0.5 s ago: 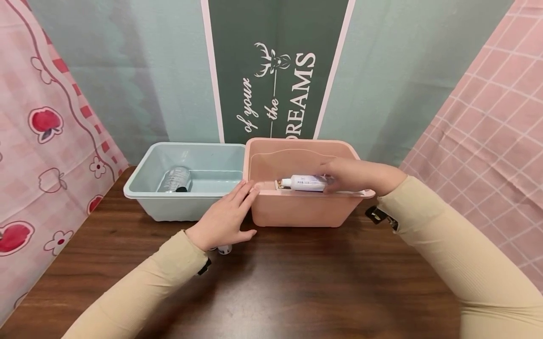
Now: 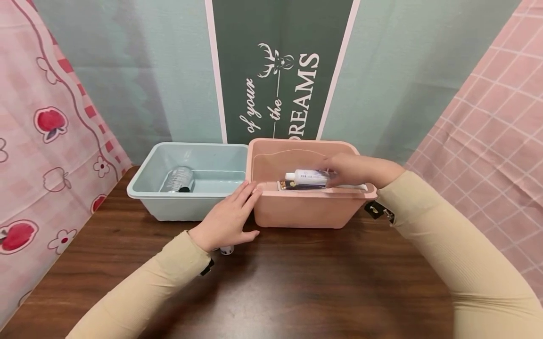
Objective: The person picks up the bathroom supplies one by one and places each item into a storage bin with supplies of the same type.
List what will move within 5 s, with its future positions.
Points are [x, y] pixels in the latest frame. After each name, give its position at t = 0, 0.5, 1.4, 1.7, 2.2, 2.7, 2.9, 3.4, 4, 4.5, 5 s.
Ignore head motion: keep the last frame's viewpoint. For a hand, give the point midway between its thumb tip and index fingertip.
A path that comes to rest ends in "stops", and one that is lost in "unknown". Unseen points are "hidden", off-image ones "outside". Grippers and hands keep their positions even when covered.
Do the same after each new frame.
white and blue toothpaste tube: [323, 179] [318, 171] [314, 165] [311, 163] [308, 157] [305, 158] [304, 158] [301, 166] [306, 185] stops
right hand: [329, 183] [323, 174] [320, 168] [315, 164] [314, 160] [311, 159] [311, 159] [310, 156] [311, 157] [315, 158] [320, 163]

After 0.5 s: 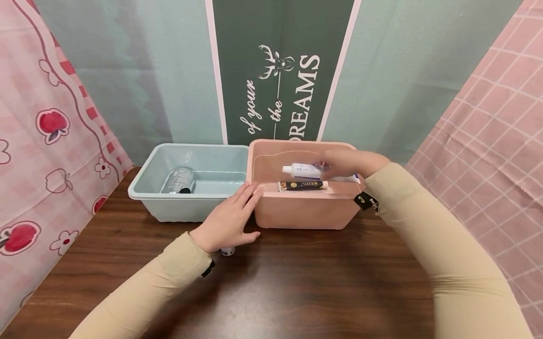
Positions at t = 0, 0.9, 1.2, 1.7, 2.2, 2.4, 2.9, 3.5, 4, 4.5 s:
white and blue toothpaste tube: [318, 172] [315, 166] [311, 164] [309, 159] [305, 159] [305, 159] [301, 167] [307, 186] stops
right hand: [323, 175] [321, 169] [316, 165] [315, 161] [311, 161] [311, 161] [310, 157] [312, 158] [316, 159] [320, 164]

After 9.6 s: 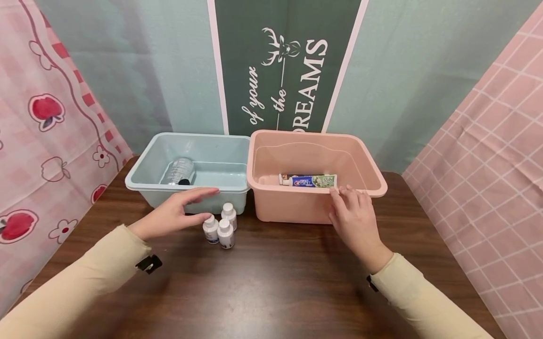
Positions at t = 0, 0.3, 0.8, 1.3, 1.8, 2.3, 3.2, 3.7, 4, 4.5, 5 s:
small white bottle with blue label: [211, 230] [211, 230] [211, 230] [211, 229] [212, 229] [212, 230] [205, 223] [202, 218] [198, 214] [195, 205] [192, 203]
left hand: [218, 206] [213, 213] [213, 220] [214, 227] [217, 229] [217, 230] [209, 222] [206, 218] [203, 215] [199, 204] [195, 198]

